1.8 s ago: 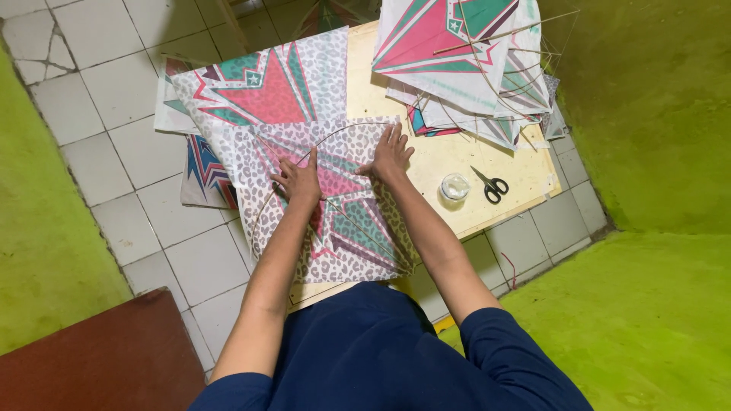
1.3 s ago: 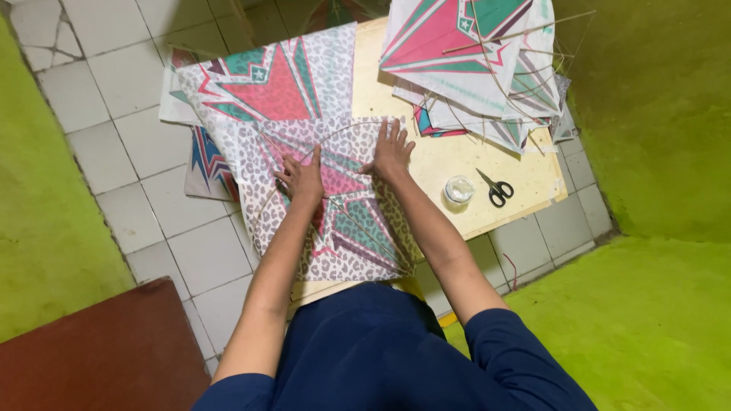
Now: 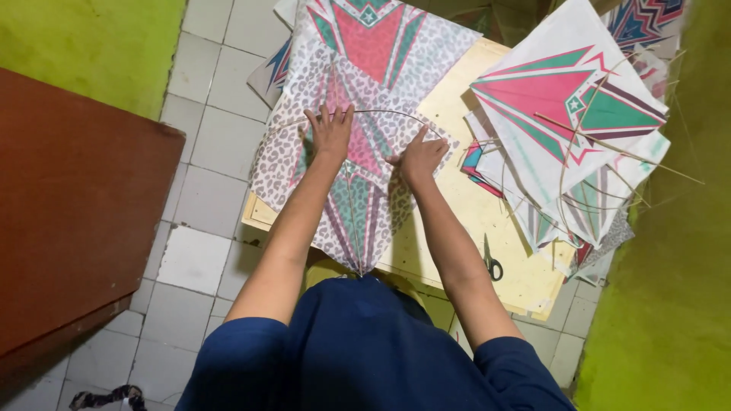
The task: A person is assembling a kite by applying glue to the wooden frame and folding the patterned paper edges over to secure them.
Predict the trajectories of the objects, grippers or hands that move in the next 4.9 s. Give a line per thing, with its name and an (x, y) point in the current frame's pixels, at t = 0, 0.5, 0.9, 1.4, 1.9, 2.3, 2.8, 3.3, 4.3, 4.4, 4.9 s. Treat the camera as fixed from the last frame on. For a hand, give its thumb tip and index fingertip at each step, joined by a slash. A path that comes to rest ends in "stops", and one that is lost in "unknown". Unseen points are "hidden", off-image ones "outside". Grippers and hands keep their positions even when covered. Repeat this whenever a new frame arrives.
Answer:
left hand: (339, 130)/(353, 107) (339, 150)/(352, 110) (347, 154)/(359, 109) (349, 162)/(359, 110) (348, 163)/(362, 112) (350, 160)/(365, 111) (351, 153)/(367, 111) (342, 143)/(357, 108) stops

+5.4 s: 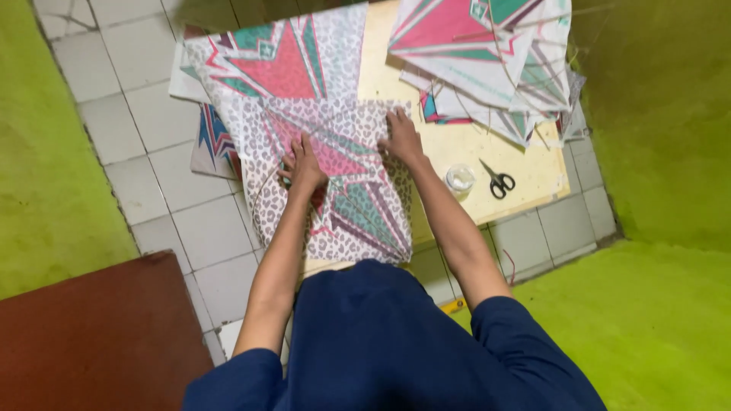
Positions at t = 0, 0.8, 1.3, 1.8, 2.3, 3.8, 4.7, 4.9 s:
leopard-print paper kite with wooden frame: (329, 183) (327, 165) (318, 148) stops
left hand: (321, 179)/(302, 137) (324, 165)/(291, 130) (319, 150)/(279, 127) (297, 158)/(278, 143) (258, 229)/(260, 232) (325, 259)/(321, 247) (299, 231)/(299, 207) (306, 229)/(306, 208)
right hand: (379, 141)/(388, 113) (444, 175)/(448, 163) (498, 201)/(508, 191) (400, 181)/(400, 163) (440, 186)/(431, 176) (455, 184)/(479, 153) (439, 202)/(459, 167) (440, 200)/(457, 165)

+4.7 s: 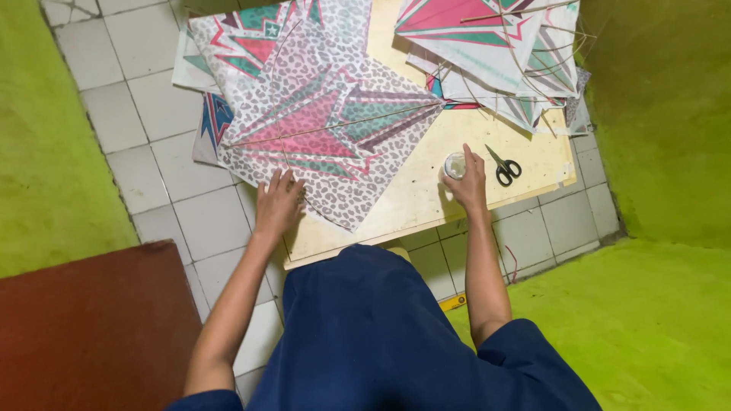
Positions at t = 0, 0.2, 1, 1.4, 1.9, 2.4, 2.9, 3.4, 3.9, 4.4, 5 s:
leopard-print paper kite with wooden frame: (328, 126) (323, 124) (314, 146) (317, 143) (323, 136) (324, 141) (343, 122) (346, 121) (349, 122) (325, 142) (333, 131)
small clear jar of white glue: (456, 167) (457, 163) (474, 143) (455, 155) (453, 142) (456, 146) stops
left hand: (302, 207)/(303, 182) (309, 205)/(309, 185) (352, 214)/(339, 206) (388, 178)/(374, 179) (398, 168)/(391, 166) (414, 172)/(400, 162) (437, 173)/(419, 154) (424, 178)/(418, 155) (301, 169)/(289, 158) (272, 204)/(246, 202) (254, 189)/(235, 179)
right hand: (444, 180)/(466, 144) (446, 178)/(464, 142) (468, 159)/(479, 118) (456, 174)/(457, 133) (452, 166)/(464, 120) (419, 163)/(419, 135) (426, 166)/(432, 139) (417, 158)/(425, 146) (409, 156)/(431, 143) (396, 148)/(410, 121) (402, 156)/(415, 122)

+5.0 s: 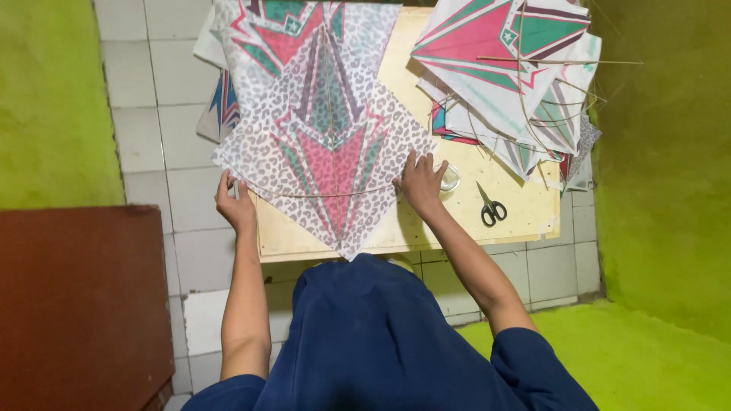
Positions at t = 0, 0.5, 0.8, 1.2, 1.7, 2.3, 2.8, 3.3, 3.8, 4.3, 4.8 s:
leopard-print paper kite with wooden frame: (332, 144) (341, 132) stops
left hand: (244, 183)/(227, 170) (247, 140)/(238, 126) (256, 145)/(242, 130) (259, 147)/(248, 128) (258, 145)/(245, 127) (280, 155)/(242, 126) (280, 161)/(244, 126) (280, 165)/(247, 126) (282, 166)/(244, 113) (283, 167)/(244, 113) (282, 165)/(250, 113)

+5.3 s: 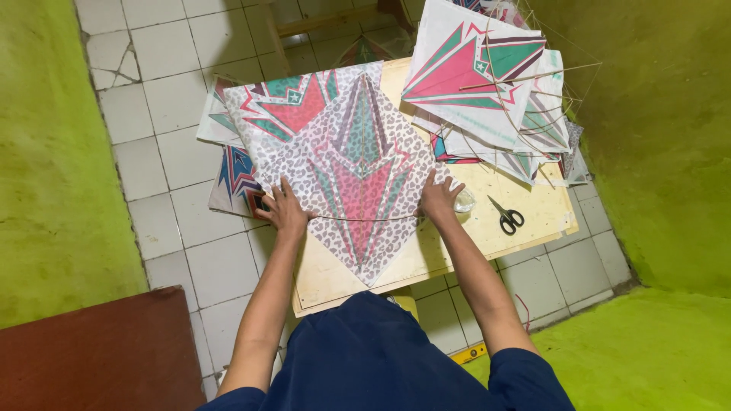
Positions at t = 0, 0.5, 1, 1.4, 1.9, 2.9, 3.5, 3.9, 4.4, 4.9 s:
small clear jar of white glue: (464, 202) (464, 202) (464, 202) (464, 202) (464, 202) hidden (472, 201) (484, 194) (462, 214) (447, 217)
left hand: (314, 216)/(282, 179) (314, 215)/(283, 178) (316, 216)/(278, 179) (318, 220)/(276, 178) (323, 218)/(279, 181) (326, 223)/(286, 189) (376, 224)/(360, 212) (371, 233)/(348, 225) (433, 195)/(448, 194) (418, 209)/(425, 201)
right hand: (414, 214)/(434, 174) (419, 209)/(433, 173) (421, 209)/(434, 172) (416, 216)/(439, 174) (417, 217)/(441, 174) (437, 209)/(452, 171) (463, 217)/(480, 180) (476, 207)/(494, 175) (471, 223)/(475, 193) (456, 236)/(461, 221)

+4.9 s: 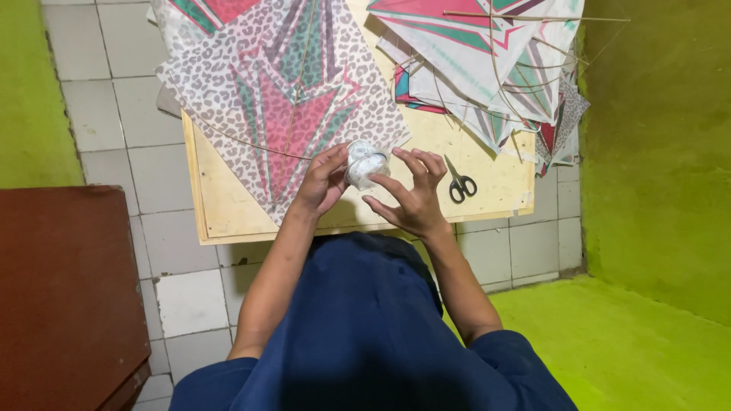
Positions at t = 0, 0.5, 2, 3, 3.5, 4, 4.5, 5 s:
small clear jar of white glue: (367, 168) (368, 159) (427, 169) (414, 170) stops
left hand: (343, 151)/(357, 144) (346, 144)/(358, 135) (292, 166)/(293, 162) (277, 181)/(290, 159) (281, 185)/(289, 157) (279, 184)/(287, 159) stops
right hand: (366, 192)/(370, 175) (363, 175)/(377, 169) (415, 181)/(445, 143) (298, 217)/(306, 188) (288, 218)/(294, 187) (275, 217)/(279, 192) (274, 218)/(276, 194) (275, 216)/(272, 194)

